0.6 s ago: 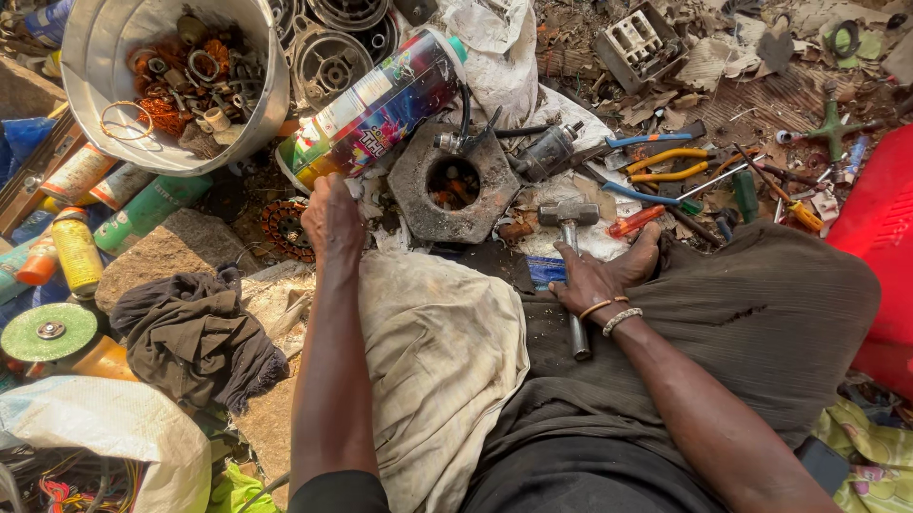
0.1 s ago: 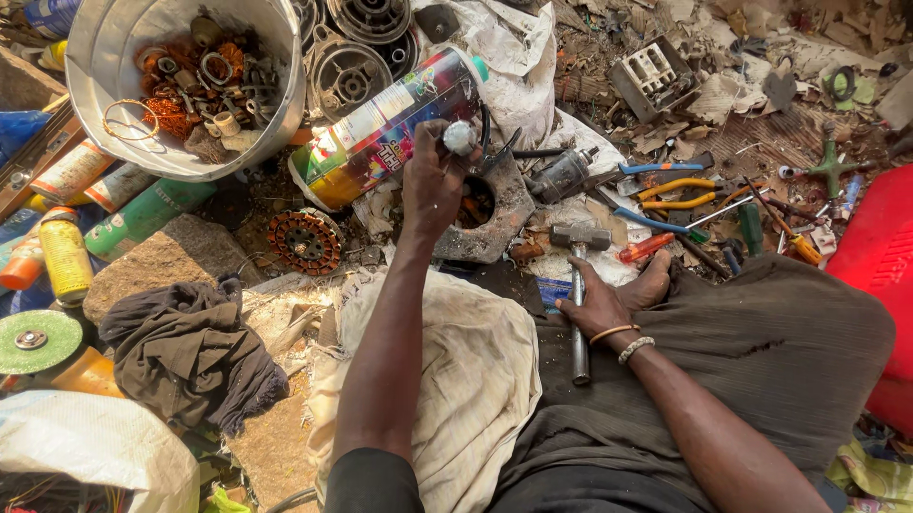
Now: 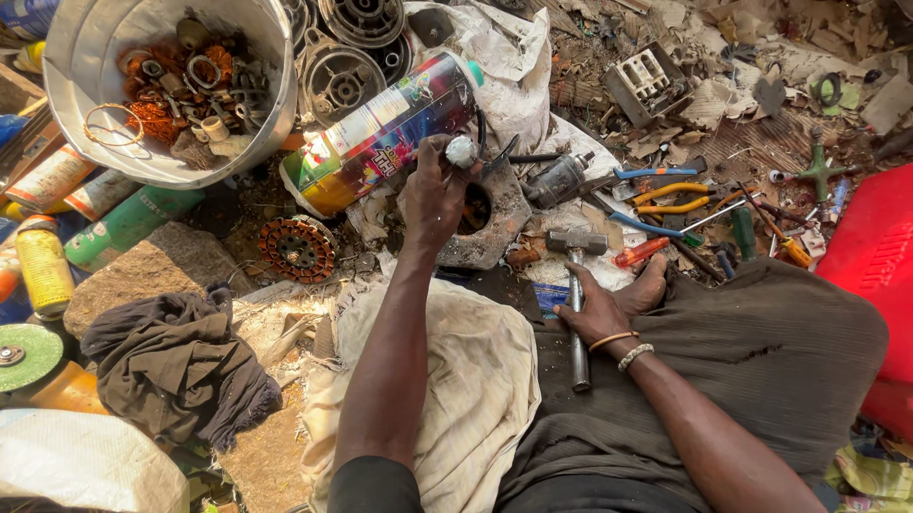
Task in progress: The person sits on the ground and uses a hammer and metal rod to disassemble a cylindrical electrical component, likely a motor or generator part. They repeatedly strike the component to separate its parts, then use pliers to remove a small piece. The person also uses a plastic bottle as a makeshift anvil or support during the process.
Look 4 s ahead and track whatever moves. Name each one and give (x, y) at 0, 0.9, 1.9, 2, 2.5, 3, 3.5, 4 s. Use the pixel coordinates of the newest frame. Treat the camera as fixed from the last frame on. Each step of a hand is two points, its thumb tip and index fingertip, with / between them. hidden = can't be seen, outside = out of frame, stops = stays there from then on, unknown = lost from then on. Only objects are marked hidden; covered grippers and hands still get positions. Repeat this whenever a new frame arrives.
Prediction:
metal rod chisel: (461, 152) (491, 164) hidden hidden hidden hidden hidden (492, 170)
left hand: (477, 159)/(454, 139) (485, 176)/(485, 140) (546, 206)/(546, 181) (540, 205)/(545, 178) (545, 199)/(547, 173) (542, 198)/(545, 169) (540, 197)/(543, 167) (492, 185)/(477, 176)
right hand: (557, 309)/(571, 262) (559, 308)/(570, 262) (569, 306)/(576, 260) (571, 306)/(578, 260) (574, 303)/(578, 259) (577, 303)/(579, 258) (577, 302)/(582, 258) (578, 282)/(600, 233)

